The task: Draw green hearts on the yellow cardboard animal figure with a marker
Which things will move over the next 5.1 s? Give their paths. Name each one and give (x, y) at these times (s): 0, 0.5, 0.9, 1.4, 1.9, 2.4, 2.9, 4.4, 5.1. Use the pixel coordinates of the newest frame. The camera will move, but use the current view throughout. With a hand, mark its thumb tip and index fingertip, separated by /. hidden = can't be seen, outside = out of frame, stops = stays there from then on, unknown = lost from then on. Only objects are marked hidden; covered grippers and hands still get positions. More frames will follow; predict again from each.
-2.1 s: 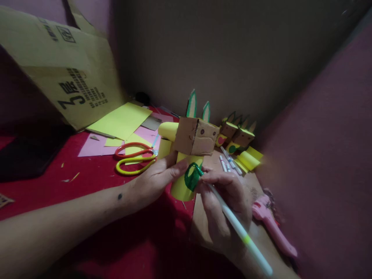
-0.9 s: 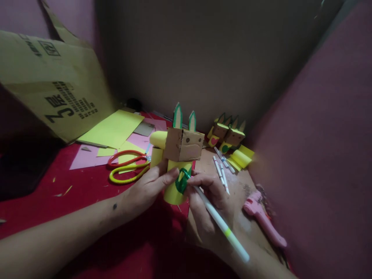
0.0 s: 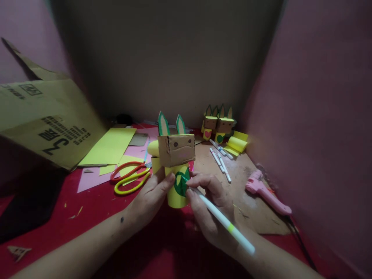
left hand: (177, 170)/(185, 160) (178, 170)/(186, 161) (178, 172)/(185, 161) (179, 172)/(186, 163) (181, 173)/(187, 161) (179, 174)/(187, 165) (179, 175)/(187, 172) (179, 171)/(189, 175) (178, 172)/(189, 171)
right hand: (188, 192)/(187, 189) (190, 193)/(189, 192) (187, 192)/(188, 187) (188, 192)/(188, 190) (188, 195)/(186, 196) (189, 196)/(188, 198) (188, 195)/(187, 195) (190, 198)/(187, 204) (191, 198)/(189, 201)

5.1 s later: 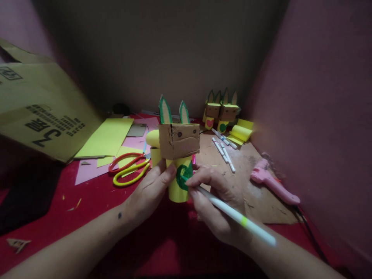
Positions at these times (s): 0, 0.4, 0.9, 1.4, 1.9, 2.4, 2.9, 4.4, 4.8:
right hand: (192, 189)/(190, 193) (193, 190)/(191, 194) (194, 191)/(191, 193) (194, 184)/(194, 183) (193, 185)/(195, 182) (192, 185)/(194, 182) (192, 186)/(193, 184) (193, 187)/(192, 189) (194, 188)/(193, 189)

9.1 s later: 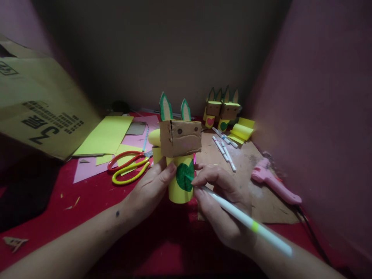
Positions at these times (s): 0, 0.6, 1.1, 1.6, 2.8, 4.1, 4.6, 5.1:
yellow cardboard animal figure: (179, 155) (179, 155) (174, 150) (171, 144) (170, 149) (173, 153) (173, 147) (178, 144)
white marker with green tip: (242, 217) (247, 218) (244, 211) (213, 202) (206, 200) (204, 201) (230, 182) (223, 172)
left hand: (177, 162)/(190, 166) (177, 163)/(189, 165) (172, 155)/(183, 157) (162, 146)/(180, 152) (164, 153)/(181, 154) (163, 156)/(178, 153) (182, 168)/(188, 155) (189, 168)/(186, 158)
right hand: (197, 190)/(195, 193) (200, 189)/(198, 193) (205, 177)/(204, 172) (177, 190)/(193, 168) (182, 190)/(191, 169) (179, 194)/(188, 171) (185, 176)/(214, 141) (189, 164)/(214, 141)

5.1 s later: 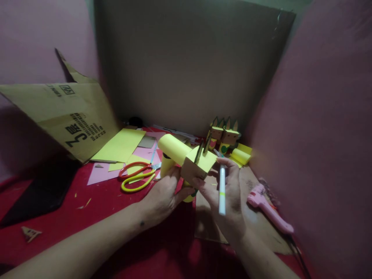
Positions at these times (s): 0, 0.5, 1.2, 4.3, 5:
yellow cardboard animal figure: (186, 161) (203, 160) (201, 170) (197, 171) (196, 166)
white marker with green tip: (222, 190) (246, 173) (244, 176) (242, 191) (241, 175)
left hand: (192, 184)/(190, 175) (169, 152)/(167, 150) (179, 185)/(188, 168) unknown
right hand: (194, 180)/(216, 162) (223, 172)/(234, 155) (223, 176)/(228, 154) (231, 173)/(229, 172) (228, 160)/(227, 160)

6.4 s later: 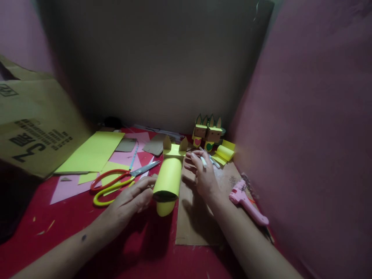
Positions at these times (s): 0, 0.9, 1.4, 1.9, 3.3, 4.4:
white marker with green tip: (203, 162) (202, 182) (199, 188) (199, 191) (202, 191) (204, 189)
right hand: (190, 151)/(190, 153) (187, 172)/(192, 169) (186, 177)/(190, 171) (187, 177)/(190, 171) (190, 179)/(193, 168) (193, 177)/(195, 168)

